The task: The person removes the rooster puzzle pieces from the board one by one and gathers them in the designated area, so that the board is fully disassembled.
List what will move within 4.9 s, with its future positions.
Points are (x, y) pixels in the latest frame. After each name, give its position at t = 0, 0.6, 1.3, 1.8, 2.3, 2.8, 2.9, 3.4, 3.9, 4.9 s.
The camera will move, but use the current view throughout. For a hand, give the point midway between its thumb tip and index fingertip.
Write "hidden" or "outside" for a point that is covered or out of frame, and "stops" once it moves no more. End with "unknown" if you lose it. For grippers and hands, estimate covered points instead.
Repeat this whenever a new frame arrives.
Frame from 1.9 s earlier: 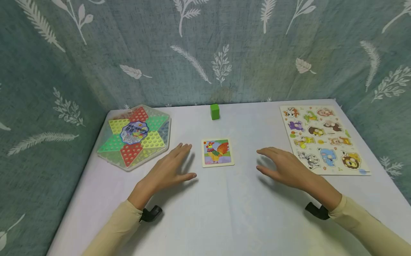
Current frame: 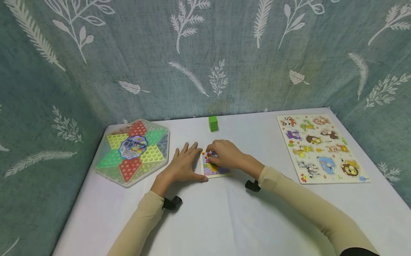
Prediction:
rooster head puzzle piece: (207, 154) (207, 154) (207, 154) (206, 155) (206, 154) (207, 153) (209, 152) (219, 150) (234, 143) (238, 149)
right hand: (202, 156) (200, 155) (200, 155) (199, 154) (200, 155) (200, 154) (201, 153) (212, 151) (225, 146) (231, 150)

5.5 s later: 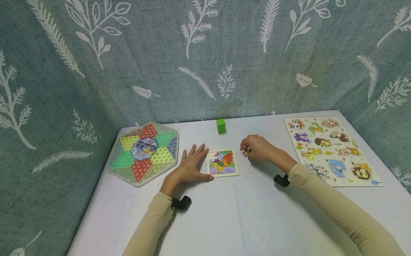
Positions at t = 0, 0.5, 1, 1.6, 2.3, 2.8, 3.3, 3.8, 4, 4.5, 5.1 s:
green rooster breast puzzle piece: (214, 163) (214, 163) (214, 163) (214, 163) (214, 163) (214, 163) (214, 163) (214, 163) (213, 163) (213, 161) (221, 157)
right hand: (238, 151) (238, 149) (226, 149) (213, 152) (207, 161) (207, 161) (207, 162) (207, 162) (207, 162) (205, 162) (213, 156)

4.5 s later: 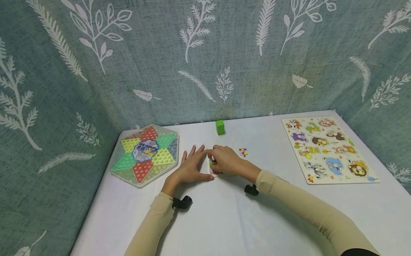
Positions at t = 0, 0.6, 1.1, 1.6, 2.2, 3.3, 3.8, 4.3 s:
green rooster breast puzzle piece: (213, 161) (220, 156) (234, 153) (242, 151) (245, 156) (247, 161) hidden hidden
right hand: (205, 162) (213, 156) (225, 155) (234, 154) (237, 159) (237, 162) (229, 160) (218, 163)

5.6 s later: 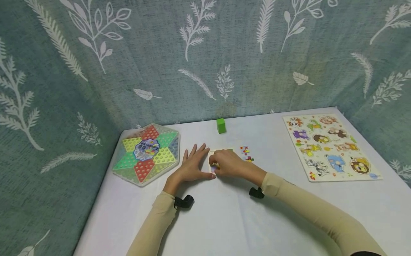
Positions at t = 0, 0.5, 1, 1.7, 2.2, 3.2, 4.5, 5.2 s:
purple corner puzzle piece: (214, 169) (214, 168) (214, 168) (216, 166) (221, 165) (244, 161) (250, 171) (251, 171)
right hand: (208, 168) (208, 167) (207, 170) (208, 167) (215, 165) (233, 162) (242, 173) (241, 172)

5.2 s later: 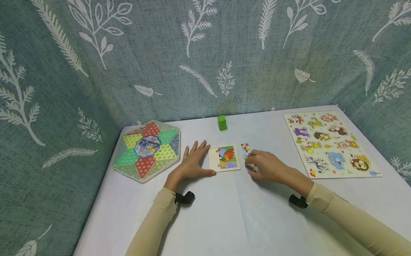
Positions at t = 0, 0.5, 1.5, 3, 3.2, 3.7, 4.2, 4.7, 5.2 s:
right hand: (242, 169) (235, 160) (216, 153) (212, 153) stops

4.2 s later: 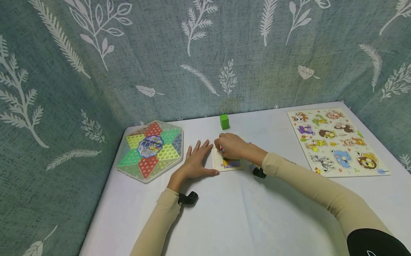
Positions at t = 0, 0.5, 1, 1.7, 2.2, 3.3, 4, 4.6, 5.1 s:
blue sky puzzle piece: (222, 150) (223, 149) (223, 148) (232, 142) (243, 140) (259, 141) (261, 143) stops
right hand: (215, 151) (214, 151) (215, 150) (223, 146) (234, 143) (250, 144) stops

